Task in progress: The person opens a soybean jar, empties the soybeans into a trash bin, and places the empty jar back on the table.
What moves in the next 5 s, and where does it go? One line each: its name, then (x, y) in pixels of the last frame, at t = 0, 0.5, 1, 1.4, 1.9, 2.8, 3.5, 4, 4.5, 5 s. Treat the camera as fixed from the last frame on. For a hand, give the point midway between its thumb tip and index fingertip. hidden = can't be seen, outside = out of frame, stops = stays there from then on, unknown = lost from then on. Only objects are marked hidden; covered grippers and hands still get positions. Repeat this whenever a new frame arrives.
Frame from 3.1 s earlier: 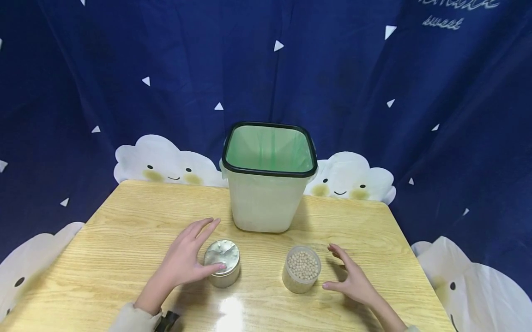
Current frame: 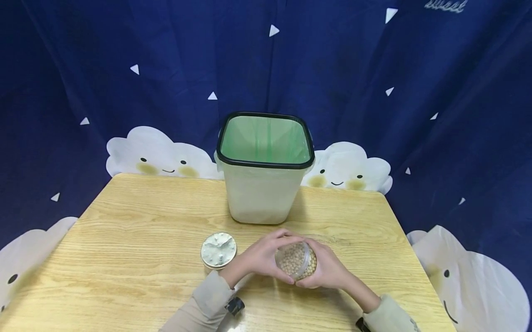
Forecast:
clear plastic soybean jar: (302, 262) (300, 262) (298, 254) (299, 255) (303, 255) (302, 256) (304, 251) (305, 252) (306, 254) (317, 252)
clear round plastic lid: (292, 259) (290, 258) (288, 249) (290, 251) (294, 252) (294, 253) (296, 247) (298, 250) (298, 251) (285, 247)
left hand: (301, 261) (299, 261) (298, 249) (294, 251) (298, 252) (299, 250) (304, 247) (304, 249) (303, 250) (290, 245)
right hand: (298, 261) (295, 260) (296, 252) (296, 253) (300, 255) (300, 254) (301, 251) (303, 251) (303, 253) (316, 252)

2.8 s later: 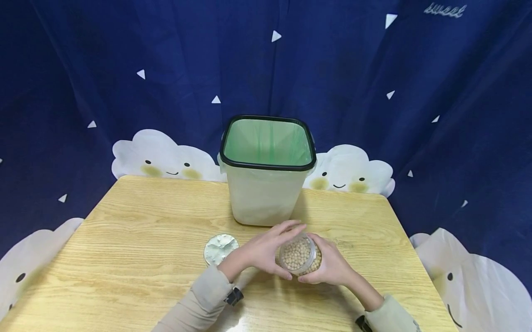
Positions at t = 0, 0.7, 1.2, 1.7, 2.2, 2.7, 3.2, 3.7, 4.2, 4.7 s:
clear plastic soybean jar: (304, 257) (305, 253) (306, 253) (308, 256) (319, 254) (335, 250) (337, 248) (340, 247) stops
clear round plastic lid: (296, 254) (298, 248) (299, 251) (300, 252) (286, 248) (284, 261) (283, 268) (282, 272) stops
left hand: (301, 251) (306, 248) (306, 250) (305, 251) (292, 246) (292, 262) (289, 267) (289, 260) (291, 247) (286, 228)
right hand: (301, 255) (302, 252) (304, 252) (305, 254) (318, 254) (335, 250) (336, 248) (340, 247) (340, 245) (341, 243)

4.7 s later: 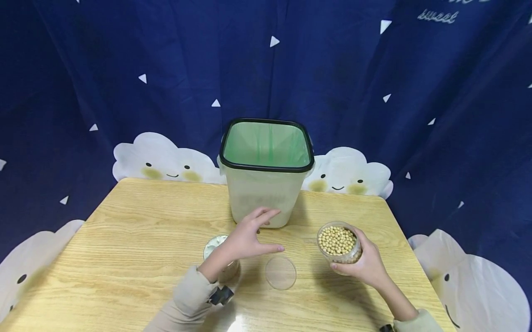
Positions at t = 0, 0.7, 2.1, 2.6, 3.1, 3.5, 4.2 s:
clear plastic soybean jar: (338, 244) (338, 244) (344, 210) (347, 176) (339, 150) (331, 132) (316, 120)
left hand: (285, 228) (261, 191) (234, 150) stops
right hand: (339, 244) (339, 243) (343, 209) (346, 173) (338, 145) (331, 128) (311, 117)

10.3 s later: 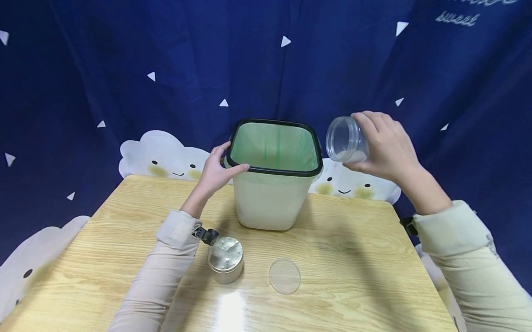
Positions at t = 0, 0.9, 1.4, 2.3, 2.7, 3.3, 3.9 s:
clear plastic soybean jar: (348, 140) (352, 179) (346, 205) (338, 234) (336, 243) (329, 260) (334, 271)
left hand: (241, 153) (241, 153) (240, 152) (244, 181) (265, 209) (271, 224) (260, 227)
right hand: (351, 141) (354, 179) (347, 206) (339, 236) (337, 244) (330, 257) (335, 268)

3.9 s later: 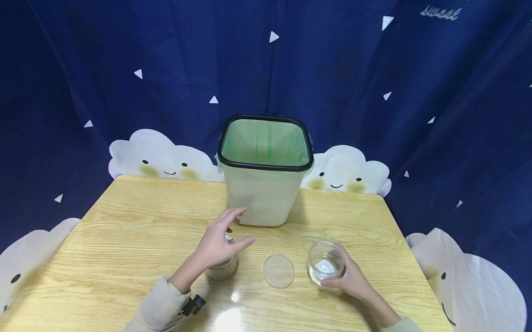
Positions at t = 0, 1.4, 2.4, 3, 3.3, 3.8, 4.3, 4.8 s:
right hand: (328, 261) (293, 246) (243, 254) (226, 257) (222, 256) (224, 254) (229, 251) (232, 255)

